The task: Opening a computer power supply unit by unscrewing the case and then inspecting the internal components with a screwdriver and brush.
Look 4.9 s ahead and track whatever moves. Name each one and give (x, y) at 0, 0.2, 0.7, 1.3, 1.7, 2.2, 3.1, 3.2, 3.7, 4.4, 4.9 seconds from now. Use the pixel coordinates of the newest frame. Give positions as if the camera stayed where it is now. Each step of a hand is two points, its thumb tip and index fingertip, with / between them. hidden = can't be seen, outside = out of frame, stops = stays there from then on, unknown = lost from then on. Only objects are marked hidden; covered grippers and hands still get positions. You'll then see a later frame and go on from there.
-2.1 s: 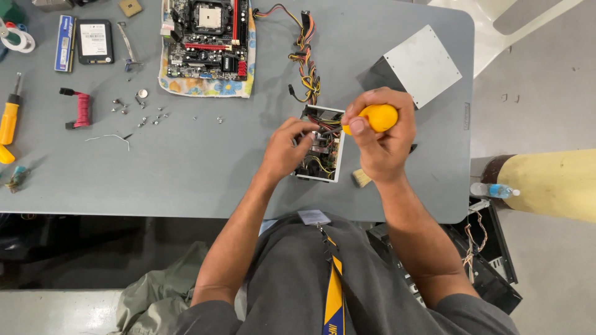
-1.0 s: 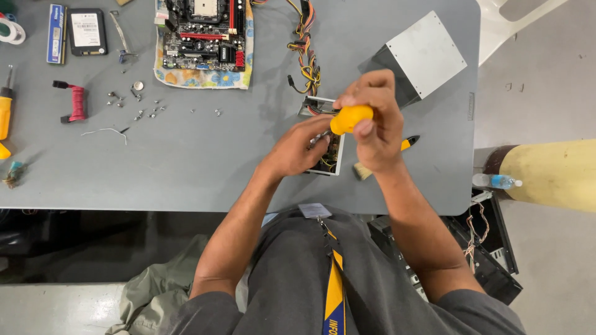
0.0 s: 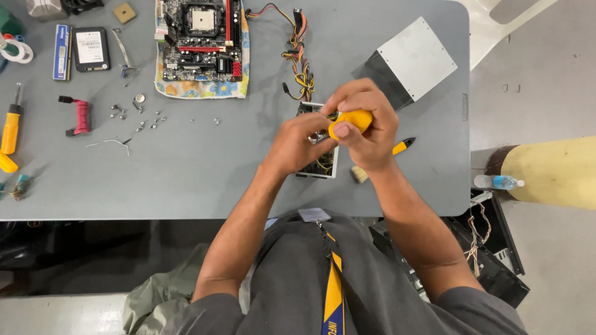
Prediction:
yellow-handled screwdriver: (349, 123) (339, 127) (353, 116) (347, 118) (352, 120) (357, 114) (357, 68) (358, 63) (354, 45) (334, 53) (358, 76)
left hand: (336, 139)/(336, 131) (327, 138)/(329, 134) (333, 133)/(330, 132) (332, 136)/(336, 124) (332, 136)/(338, 127) (310, 133)/(318, 126) (312, 131)/(309, 119) (311, 132)/(307, 121) (313, 134)/(311, 120) (314, 136)/(314, 124) (322, 147)/(319, 136)
right hand: (337, 128)/(340, 106) (334, 143)/(335, 94) (329, 127)/(348, 95) (320, 128)/(336, 102) (359, 123)/(355, 96) (375, 104)/(360, 96) (393, 54)/(376, 59) (394, 49)/(376, 57) (383, 30)/(367, 49) (362, 43)/(353, 56) (367, 66)/(343, 94)

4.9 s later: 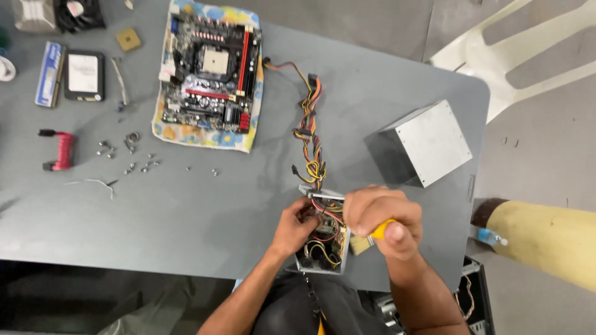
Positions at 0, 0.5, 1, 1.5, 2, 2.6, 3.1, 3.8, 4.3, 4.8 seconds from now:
yellow-handled screwdriver: (381, 229) (367, 228) (379, 227) (384, 242) (387, 235) (376, 238) (369, 238) (375, 225) (374, 224) (387, 241)
left hand: (322, 218)/(321, 204) (319, 216)/(321, 200) (336, 231)/(326, 202) (343, 215)/(352, 201) (342, 207)/(349, 201) (349, 207)/(350, 193) (349, 206)/(349, 195) (349, 202)/(352, 192) (352, 205)/(350, 194) (350, 206)/(350, 203)
right hand: (395, 230)/(361, 235) (388, 236)/(358, 214) (380, 234)/(392, 213) (386, 260)/(388, 225) (422, 226)/(393, 209) (401, 223)/(382, 208) (368, 241)/(367, 211) (375, 228)/(376, 202) (371, 226)/(390, 213) (380, 245)/(384, 222)

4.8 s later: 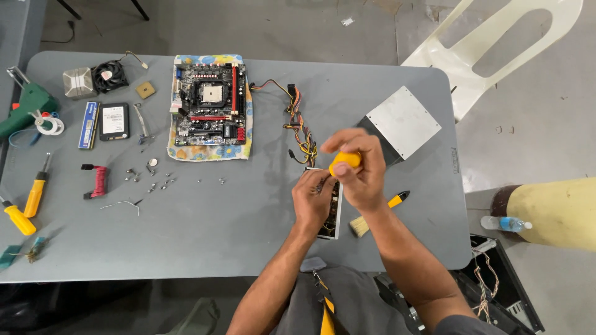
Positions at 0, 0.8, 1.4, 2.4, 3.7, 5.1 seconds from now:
right hand: (337, 163)/(341, 152) (333, 173)/(333, 154) (342, 164)/(348, 141) (350, 155)/(342, 143) (347, 165)/(341, 140) (329, 169)/(339, 143)

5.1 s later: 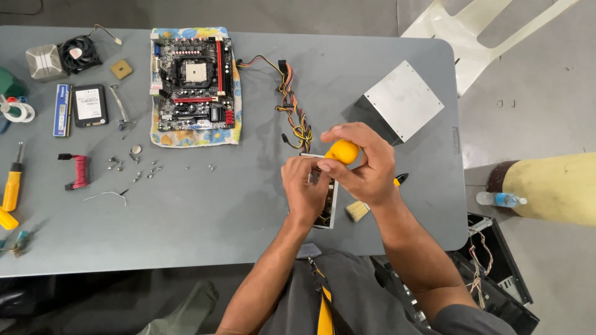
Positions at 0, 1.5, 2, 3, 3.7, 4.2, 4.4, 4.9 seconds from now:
yellow-handled screwdriver: (342, 153) (401, 136) (381, 134) (363, 132) (361, 161) (368, 163) (369, 164) (387, 171)
left hand: (328, 164)/(327, 163) (305, 165)/(309, 157) (300, 168)/(305, 164) (299, 168)/(303, 165) (291, 169)/(296, 161) (303, 173)/(299, 167) stops
right hand: (322, 160)/(334, 131) (405, 146)/(438, 114) (379, 153)/(401, 113) (360, 151)/(376, 113) (355, 182)/(371, 151) (366, 184)/(383, 155) (367, 185)/(386, 157) (385, 185)/(405, 157)

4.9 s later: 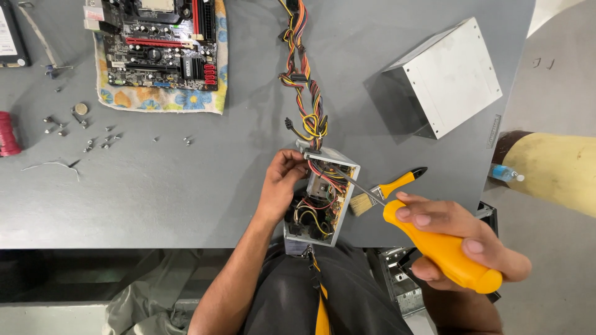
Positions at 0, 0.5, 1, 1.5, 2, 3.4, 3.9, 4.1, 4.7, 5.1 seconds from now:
yellow-handled screwdriver: (426, 238) (452, 244) (481, 287) (458, 228) (431, 190) (400, 225) (412, 241) (421, 254) outside outside
left hand: (301, 170)/(300, 161) (289, 177)/(292, 163) (308, 189)/(305, 161) (288, 182)/(294, 166) (284, 174)/(288, 160) (300, 171)/(309, 157) (298, 173)/(307, 157) (293, 177)/(301, 157) (331, 205)/(322, 168) (330, 231)/(334, 213)
right hand: (416, 247)/(463, 241) (455, 248)/(513, 262) (505, 319)/(569, 320) (469, 229)/(528, 236) (430, 215)/(479, 180) (387, 247)/(424, 228) (394, 249)/(446, 246) (411, 266)/(465, 263) outside outside

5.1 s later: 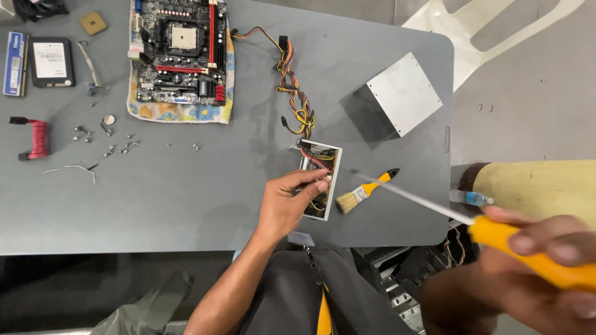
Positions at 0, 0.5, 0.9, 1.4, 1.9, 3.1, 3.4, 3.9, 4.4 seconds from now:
yellow-handled screwdriver: (503, 237) (379, 247) (377, 259) (388, 261) (389, 248) (384, 266) (388, 271) (387, 270) (387, 277)
small metal screw: (328, 177) (334, 196) (340, 215) (350, 244) (354, 241) (352, 248) (351, 250) (352, 259) (351, 266)
left hand: (325, 185)/(326, 171) (340, 222)/(346, 210) (348, 237)/(354, 223) (348, 247)/(355, 235) (348, 243)/(359, 231) (346, 242)/(347, 230) (353, 256)/(346, 243) (351, 259)/(351, 252) (349, 265)/(348, 260)
right hand: (595, 312)/(561, 254) (350, 237)/(349, 230) (348, 241)/(350, 241) (356, 247)/(357, 245) (359, 243)/(357, 241) (355, 256)/(351, 240) (356, 263)/(353, 245) (351, 266)/(354, 254) (350, 271)/(351, 261)

